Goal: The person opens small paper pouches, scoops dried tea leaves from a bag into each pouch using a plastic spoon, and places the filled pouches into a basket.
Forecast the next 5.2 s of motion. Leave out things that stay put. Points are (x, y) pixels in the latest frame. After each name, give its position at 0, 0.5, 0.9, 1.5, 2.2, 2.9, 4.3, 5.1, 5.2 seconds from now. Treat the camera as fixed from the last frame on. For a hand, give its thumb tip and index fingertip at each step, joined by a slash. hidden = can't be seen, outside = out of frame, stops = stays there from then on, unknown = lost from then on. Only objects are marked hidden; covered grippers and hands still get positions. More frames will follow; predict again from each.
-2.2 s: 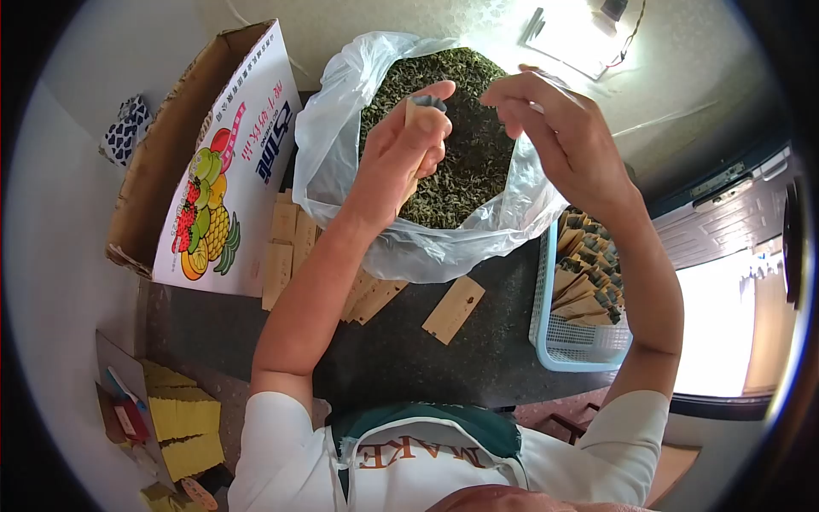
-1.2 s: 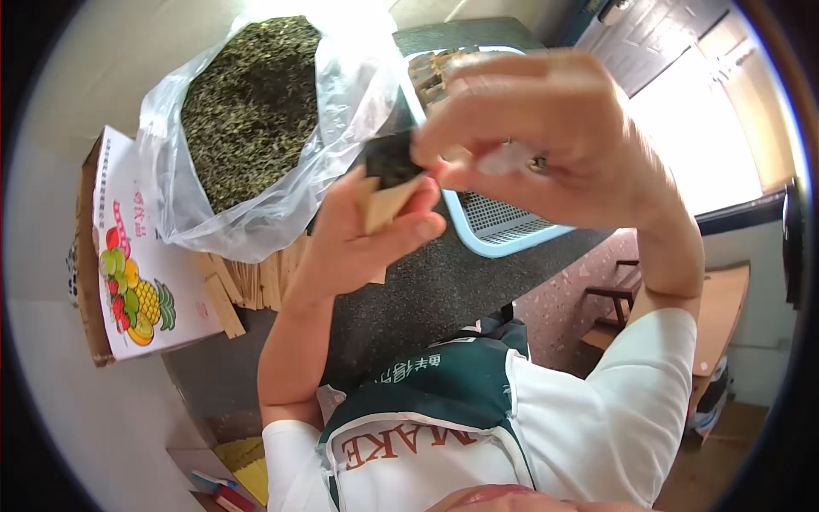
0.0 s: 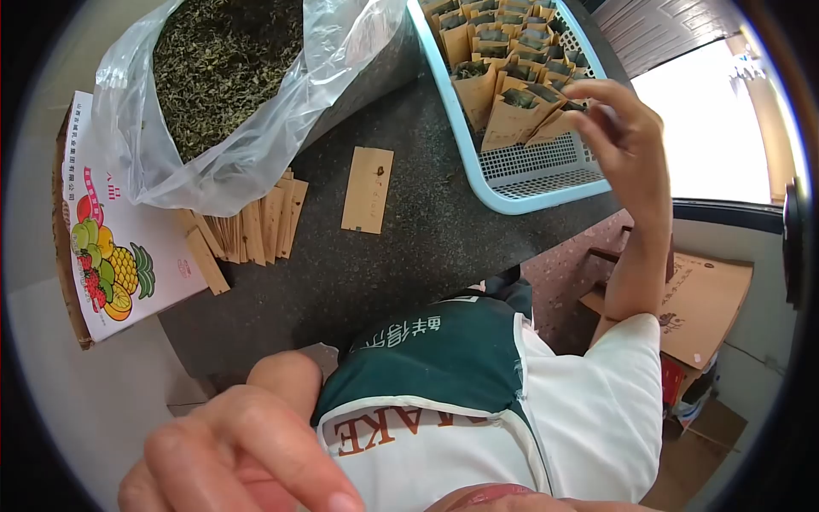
clear plastic spoon: (597, 196) (579, 245) (581, 210) (580, 201) (386, 256) (413, 237) (388, 260) (423, 167) (412, 168)
small brown paper pouch: (555, 122) (556, 98) stops
small brown paper pouch: (367, 189) (367, 189) (367, 189) (367, 189) (367, 189) (366, 186) (375, 180) (375, 226) (380, 221)
right hand: (571, 115)/(570, 96) (559, 283)/(548, 269) (565, 196)/(557, 195) (565, 170)/(557, 167) (362, 178)/(348, 246) (424, 198)/(406, 228) (418, 224)/(389, 240) (465, 161)/(434, 158) (451, 164)/(424, 160)

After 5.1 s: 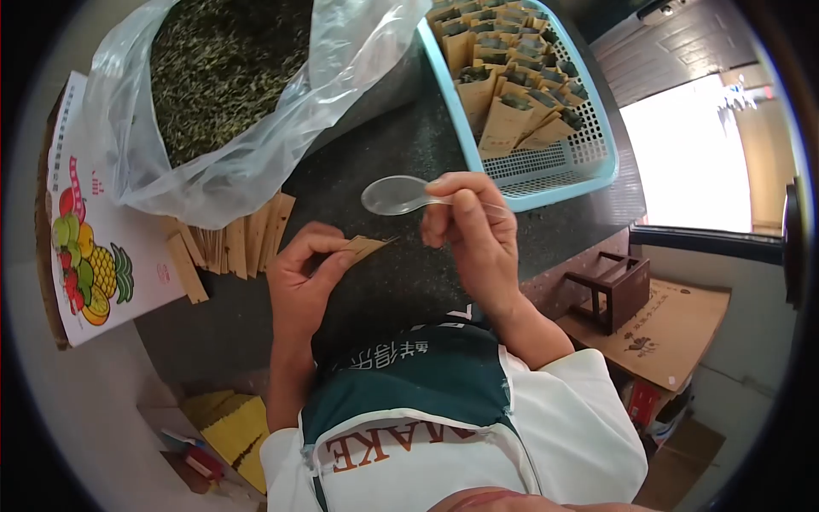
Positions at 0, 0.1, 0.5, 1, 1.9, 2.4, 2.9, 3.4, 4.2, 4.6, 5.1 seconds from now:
clear plastic spoon: (420, 198) (409, 199) (440, 207) (388, 215) (402, 264) (385, 257) (408, 256) (379, 285) (372, 236) (376, 217) (345, 239)
small brown paper pouch: (361, 248) (366, 243) (344, 249) (340, 245) (330, 251) (361, 271) (328, 268) (330, 278) (307, 270) (331, 261) (320, 227)
left hand: (353, 259)/(350, 249) (350, 258)/(345, 247) (320, 277)/(300, 280) (310, 251)/(309, 235) (312, 274)/(298, 271) (332, 285)/(324, 286) (320, 283)/(293, 279) (328, 288)/(309, 279) (346, 285)/(313, 232) (350, 304)/(302, 245) (314, 274)/(256, 232)
right hand: (462, 196)/(431, 191) (448, 198)/(421, 192) (490, 207)/(454, 202) (420, 210)/(396, 211) (435, 270)/(425, 262) (390, 268)/(390, 267) (453, 245)/(434, 247) (376, 303)/(372, 289) (351, 259)/(350, 242) (352, 228)/(346, 219) (325, 236)/(301, 218)

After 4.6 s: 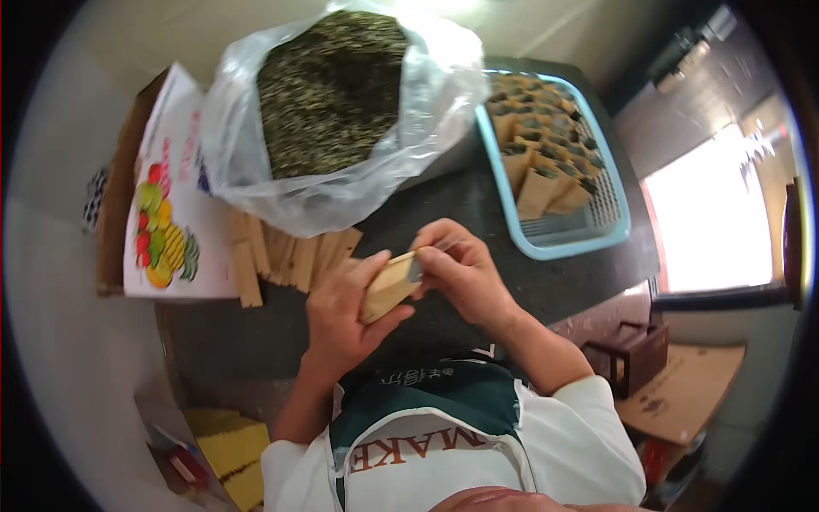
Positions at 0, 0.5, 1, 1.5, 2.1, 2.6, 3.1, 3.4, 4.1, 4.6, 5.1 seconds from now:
clear plastic spoon: (442, 246) (436, 240) (378, 84) (385, 41) (324, 79) (344, 57) (311, 62) (330, 29) (332, 56) (326, 76) (307, 41)
small brown paper pouch: (390, 285) (376, 259) (324, 127) (303, 111) (293, 119) (300, 104) (310, 100) (299, 99) (284, 106) (316, 106) (318, 103)
left hand: (412, 309)/(385, 256) (399, 272)/(372, 230) (355, 144)/(322, 100) (327, 125)/(298, 93) (313, 133)/(286, 102) (323, 113)/(296, 89) (333, 106)/(307, 88) (321, 108)/(295, 88) (305, 116)/(278, 91) (346, 105)/(315, 86) (346, 104)/(315, 86)
right hand: (423, 251)/(418, 245) (421, 239)/(411, 223) (371, 77)/(367, 87) (395, 11)/(396, 31) (331, 69)/(329, 81) (356, 28)/(355, 51) (332, 61)/(322, 53) (348, 15)/(341, 13) (340, 30)/(339, 49) (327, 63)/(334, 76) (314, 28)/(309, 21)

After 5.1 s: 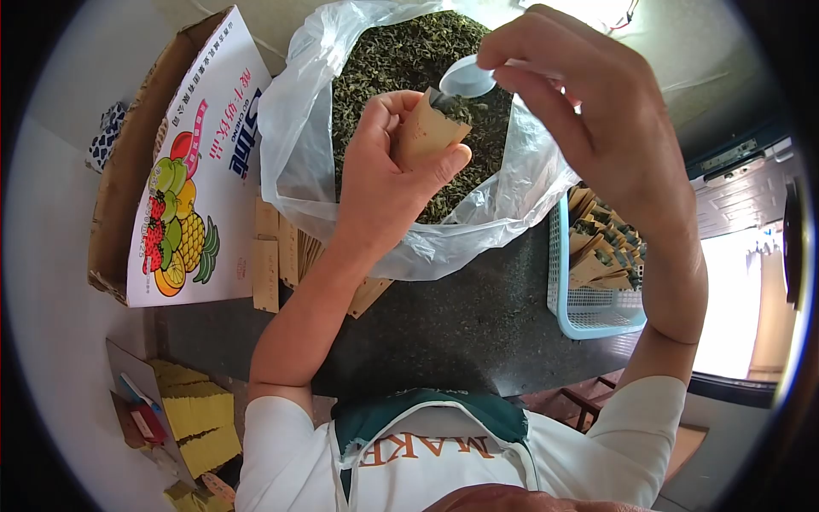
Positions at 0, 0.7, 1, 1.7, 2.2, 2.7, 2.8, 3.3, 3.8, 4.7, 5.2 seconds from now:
clear plastic spoon: (486, 72) (452, 85) (477, 73) (424, 122) (483, 62) (563, 99) (582, 111) (734, 282) (621, 300) (491, 398) (490, 391)
small brown paper pouch: (430, 132) (426, 133) (420, 126) (406, 135) (410, 133) (398, 138) (424, 169) (697, 227) (603, 293) stops
left hand: (469, 150)/(428, 105) (464, 153)/(429, 100) (465, 156)/(423, 92) (456, 161)/(427, 101) (461, 169)/(425, 90) (431, 173)/(433, 79) (464, 212)/(466, 104) (453, 197)/(476, 136) (501, 319)/(523, 293) (460, 368)/(459, 369) (409, 334)/(406, 323)
right hand: (505, 60)/(499, 44) (505, 92)/(484, 78) (516, 92)/(499, 76) (469, 135)/(467, 125) (550, 85)/(526, 65) (539, 110)/(509, 89) (503, 173)/(483, 152) (724, 270)/(723, 249) (617, 301)/(619, 298) (510, 352)/(485, 370) (508, 346)/(483, 364)

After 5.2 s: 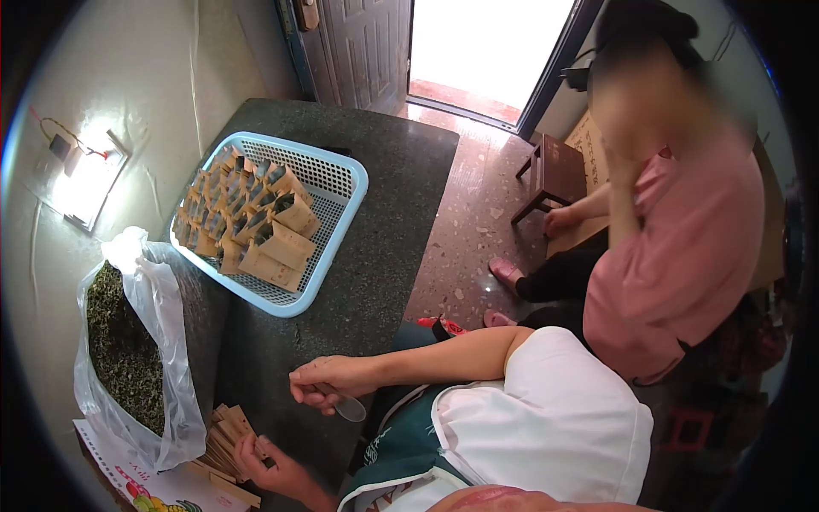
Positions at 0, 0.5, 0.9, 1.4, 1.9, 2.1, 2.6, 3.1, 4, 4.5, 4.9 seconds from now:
clear plastic spoon: (339, 401) (349, 398) (342, 397) (342, 401) (282, 350) (256, 357) (269, 403) (244, 432) (270, 438) (261, 436) (236, 468)
small brown paper pouch: hidden hidden hidden hidden hidden hidden (242, 456) (249, 458) (270, 454) (268, 465) (244, 482)
left hand: (260, 441)/(252, 439) (242, 443)/(227, 443) (246, 441)/(224, 441) (232, 453)/(227, 453) (232, 454)/(230, 453) (231, 458)/(228, 457) (246, 464)/(239, 477) (257, 466)/(246, 476) (299, 453)/(252, 442) (294, 467)/(250, 453) (272, 474)/(228, 469)
right hand: (291, 374)/(303, 400) (298, 367)/(310, 398) (297, 365)/(307, 399) (297, 366)/(306, 403) (238, 267)/(219, 313) (230, 295)/(228, 329) (262, 379)/(263, 390) (233, 418)/(245, 418) (267, 437)/(264, 435) (244, 421)/(259, 430) (233, 464)/(233, 460)

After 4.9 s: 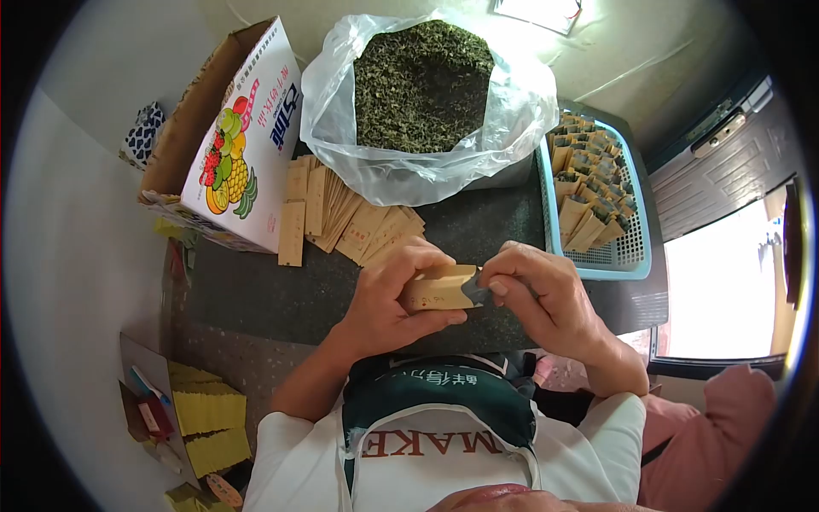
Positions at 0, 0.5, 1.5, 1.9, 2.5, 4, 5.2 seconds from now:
clear plastic spoon: (481, 284) (491, 181) (465, 69) (433, 110) (449, 61) (425, 79) (448, 32)
small brown paper pouch: (443, 289) (436, 210) (394, 110) (391, 108) (383, 105) (406, 95) (410, 85)
left hand: (462, 315)/(446, 265) (459, 242)/(439, 191) (411, 124)/(394, 91) (403, 126)/(386, 92) (400, 113)/(383, 94) (417, 103)/(399, 79) (431, 91)/(409, 75)
right hand: (493, 282)/(491, 279) (515, 159)/(500, 172) (487, 41)/(480, 61) (430, 92)/(436, 99) (469, 35)/(463, 54) (433, 70)/(427, 72) (469, 27)/(455, 23)

